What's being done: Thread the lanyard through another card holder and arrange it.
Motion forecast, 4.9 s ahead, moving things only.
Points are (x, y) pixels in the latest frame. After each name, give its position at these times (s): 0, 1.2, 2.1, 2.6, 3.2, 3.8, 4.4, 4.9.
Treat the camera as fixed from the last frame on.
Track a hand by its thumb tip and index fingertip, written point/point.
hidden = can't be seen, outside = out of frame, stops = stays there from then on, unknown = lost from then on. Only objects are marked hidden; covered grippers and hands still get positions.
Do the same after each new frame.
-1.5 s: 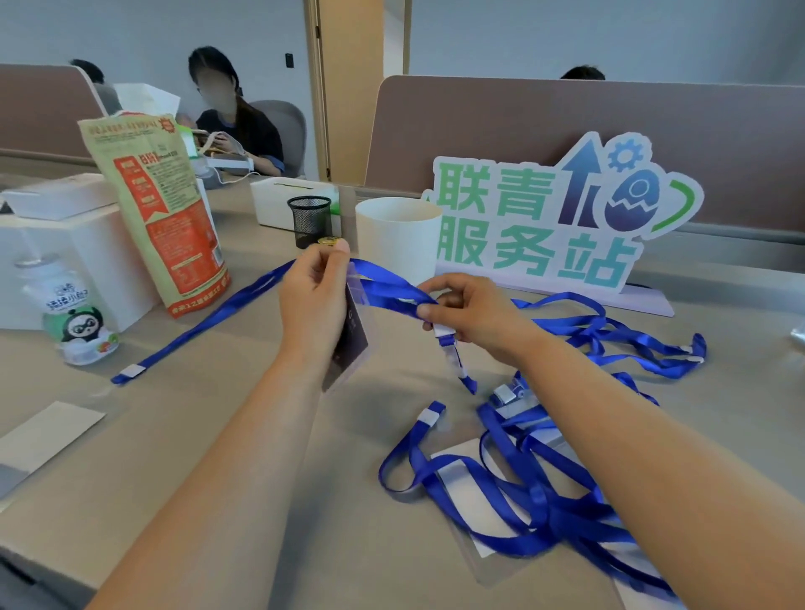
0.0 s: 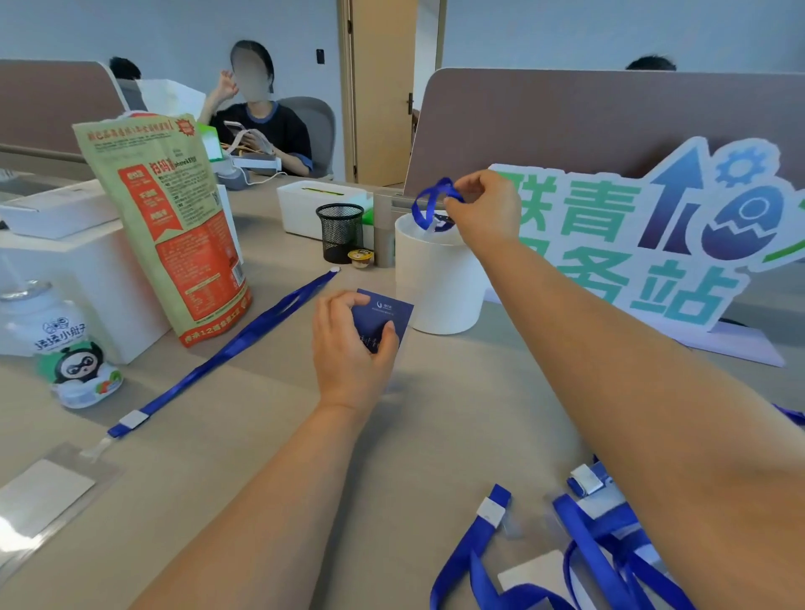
clear card holder with navy card: (381, 321) (584, 421) (566, 435) (567, 437) (609, 428) (622, 438) (612, 427) (619, 427)
blue lanyard: (771, 472) (771, 472) (771, 472) outside (786, 547) (791, 560) outside outside
left hand: (389, 324)/(363, 297) (605, 358)/(581, 372) (578, 356)/(554, 382) (580, 362)/(558, 390) (636, 448)/(602, 411) (660, 467)/(624, 419) (671, 448)/(607, 396) (678, 446)/(645, 436)
right hand: (452, 198)/(456, 183) (711, 411)/(702, 407) (619, 449)/(600, 439) (643, 503)/(657, 499) (677, 425)/(650, 388) (674, 432)/(646, 415) (677, 438)/(692, 425) (665, 442)/(650, 412)

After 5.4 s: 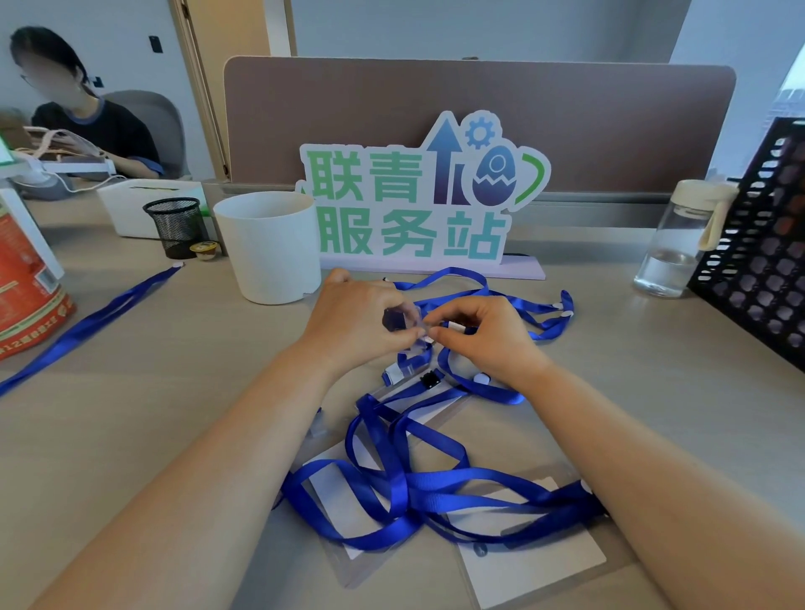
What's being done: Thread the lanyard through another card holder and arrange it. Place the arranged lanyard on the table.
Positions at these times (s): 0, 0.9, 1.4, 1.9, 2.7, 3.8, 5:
clear card holder with navy card: (395, 321) (372, 359) (364, 359) (324, 365) hidden outside outside
blue lanyard: (468, 379) (471, 379) (470, 378) (466, 346) (399, 290) (100, 265) (120, 359)
left hand: (428, 321)/(421, 318) (423, 309)/(424, 311) (416, 312)/(420, 312) (375, 309)/(380, 318) (318, 265)/(315, 297) outside (27, 429)/(45, 410)
right hand: (429, 330)/(422, 320) (432, 320)/(426, 313) (427, 311)/(426, 307) (429, 304)/(441, 323) (361, 248)/(393, 283) (172, 219)/(138, 215) (165, 317)/(161, 310)

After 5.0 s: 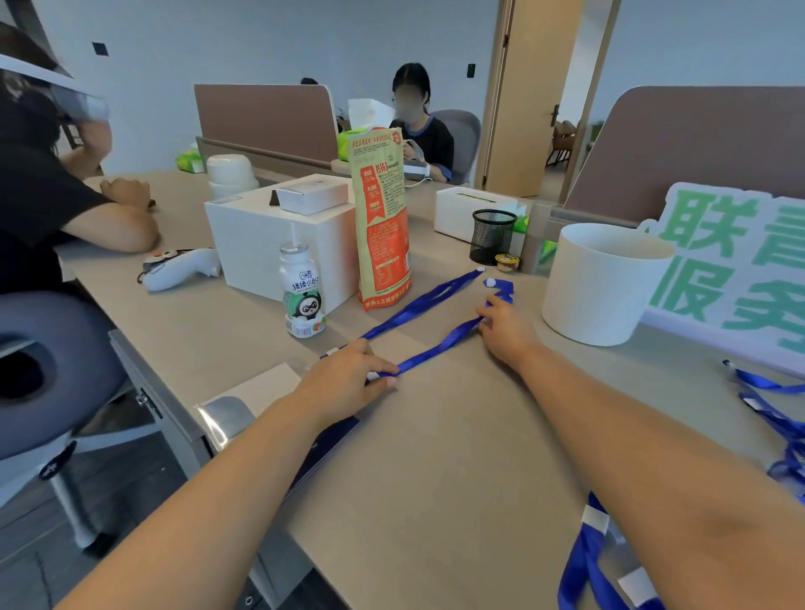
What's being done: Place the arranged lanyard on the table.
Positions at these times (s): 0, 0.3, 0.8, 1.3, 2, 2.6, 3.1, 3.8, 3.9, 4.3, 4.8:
clear card holder with navy card: (327, 443) (330, 439) (348, 406) (348, 406) (348, 406) (348, 406) (348, 406) (286, 448) (280, 454) (289, 444) (272, 437)
blue lanyard: (447, 342) (447, 347) (463, 333) (460, 326) (463, 326) (444, 321) (424, 332) (433, 325) (433, 325) (433, 337) (423, 336)
left hand: (396, 375)/(402, 364) (400, 369)/(401, 363) (439, 345)/(452, 339) (440, 344)/(458, 338) (440, 342)/(456, 327) (428, 332)/(436, 319) (411, 327)/(416, 314) (333, 366)/(319, 365) (335, 392)/(310, 378) (320, 430)/(288, 398) (290, 442)/(280, 395)
right hand: (483, 319)/(476, 309) (478, 317)/(471, 315) (500, 323)/(466, 304) (473, 286)/(480, 267) (477, 291)/(490, 282) (453, 306)/(464, 303) (443, 307)/(446, 290) (393, 353)/(404, 350) (381, 352)/(386, 346) (342, 390)/(362, 372) (326, 383)/(347, 361)

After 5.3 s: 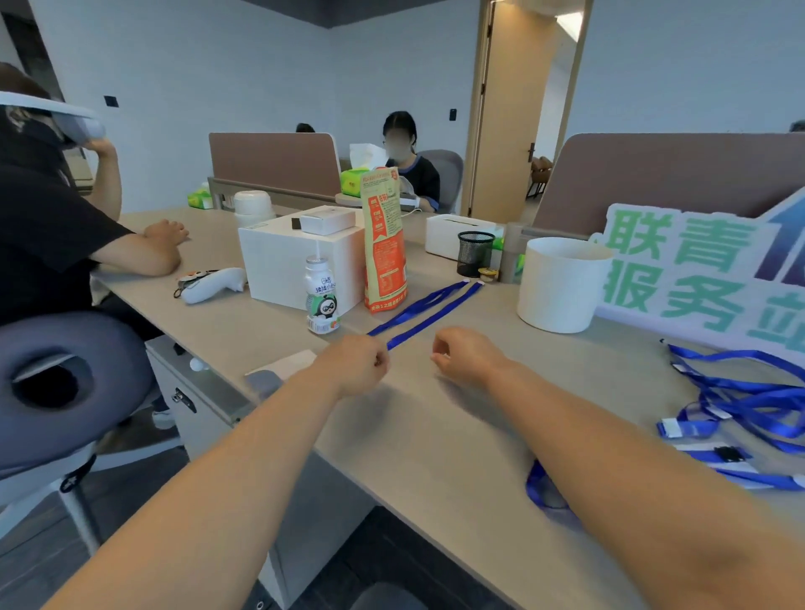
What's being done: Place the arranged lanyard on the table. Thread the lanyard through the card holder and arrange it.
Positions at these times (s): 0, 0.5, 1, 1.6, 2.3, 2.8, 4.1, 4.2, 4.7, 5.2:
blue lanyard: hidden (789, 570) (789, 570) outside outside outside outside outside outside outside
clear card holder with white card: hidden (706, 466) (706, 466) (706, 466) (706, 466) (706, 466) (747, 460) (763, 455) (755, 441) (721, 432)
left hand: (385, 362)/(385, 368) (595, 400)/(596, 404) (747, 486)/(719, 463) outside outside outside outside outside outside outside
right hand: (432, 353)/(434, 351) (668, 400)/(666, 402) outside outside outside outside outside outside outside outside

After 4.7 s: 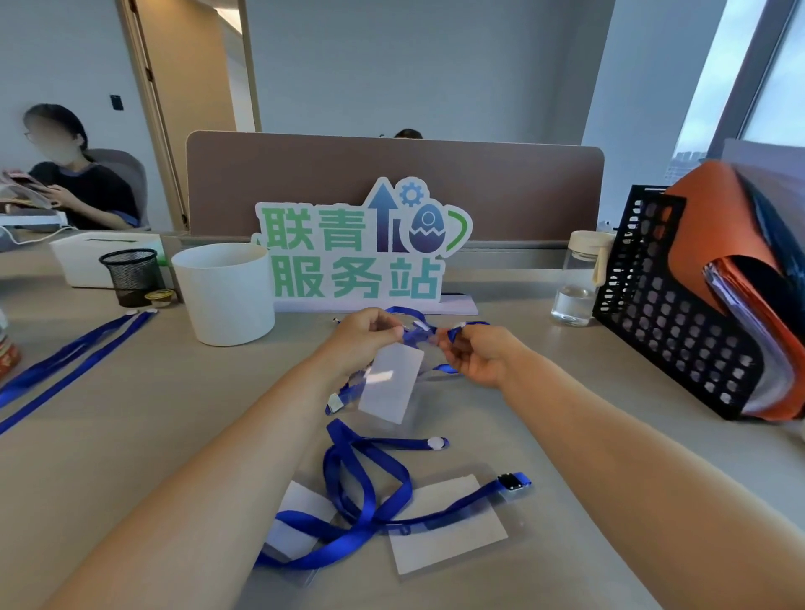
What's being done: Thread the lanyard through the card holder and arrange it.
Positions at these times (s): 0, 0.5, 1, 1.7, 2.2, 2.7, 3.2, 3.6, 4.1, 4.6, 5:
blue lanyard: (455, 337) (443, 389) (437, 392) (448, 390) (435, 387) (431, 379) (432, 377) (432, 377) (431, 375) (429, 369) (422, 362)
clear card holder with white card: (391, 382) (368, 386) (337, 402) (359, 362) (366, 358) (372, 335) (370, 337) (370, 332) (372, 328) (366, 325) (368, 335)
left hand: (402, 329)/(402, 329) (397, 325)/(393, 324) (397, 374)/(378, 350) (375, 387)/(377, 339) (374, 381)/(378, 352) (375, 326)/(381, 320) (385, 313)/(387, 311) (380, 312)/(385, 312) (378, 309)/(387, 314) (378, 309)/(384, 314) (364, 297)/(371, 299)
right hand: (453, 340)/(441, 334) (408, 358)/(394, 331) (400, 348)/(385, 344) (390, 347)/(388, 359) (398, 345)/(393, 351) (389, 324)/(383, 330) (393, 319)/(383, 318) (393, 319)/(381, 317) (396, 316)/(385, 316) (400, 313)/(389, 315) (393, 310)/(385, 316)

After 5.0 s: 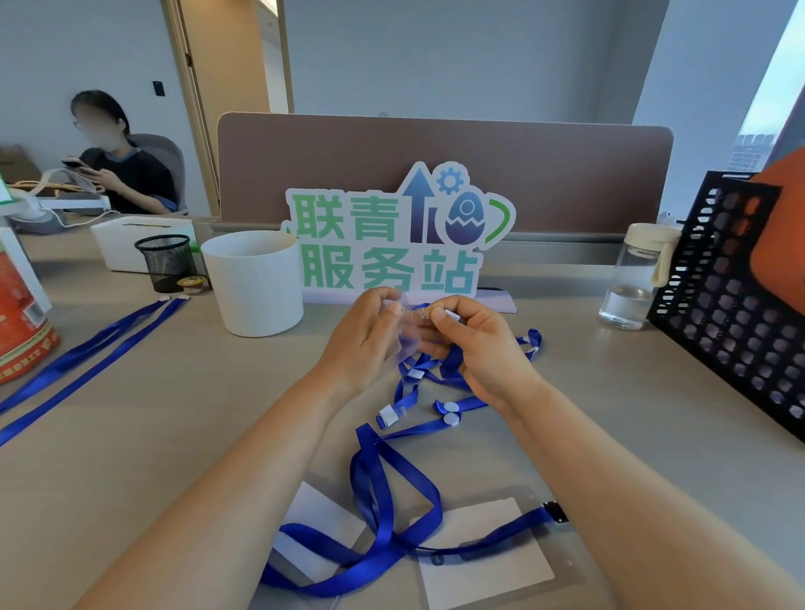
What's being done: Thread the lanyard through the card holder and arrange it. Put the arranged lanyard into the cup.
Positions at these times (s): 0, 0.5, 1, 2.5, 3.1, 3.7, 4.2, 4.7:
blue lanyard: (459, 369) (507, 359) (446, 317) (262, 281) (225, 231) hidden hidden hidden
clear card holder with white card: (402, 340) (359, 373) (395, 410) (207, 328) (176, 324) (195, 334) (305, 385) (343, 385)
left hand: (398, 296)/(405, 297) (375, 287)/(393, 327) (448, 340)/(459, 354) (196, 252)/(191, 261) (160, 276)/(154, 279) (189, 284)/(184, 282) (344, 350)/(332, 348) (359, 350)/(348, 357)
right hand: (430, 311)/(422, 318) (472, 268)/(461, 279) (512, 240)/(493, 242) (289, 291)/(274, 274) (248, 235)/(239, 234) (271, 248)/(258, 250) (378, 363)/(368, 362) (403, 410)/(389, 404)

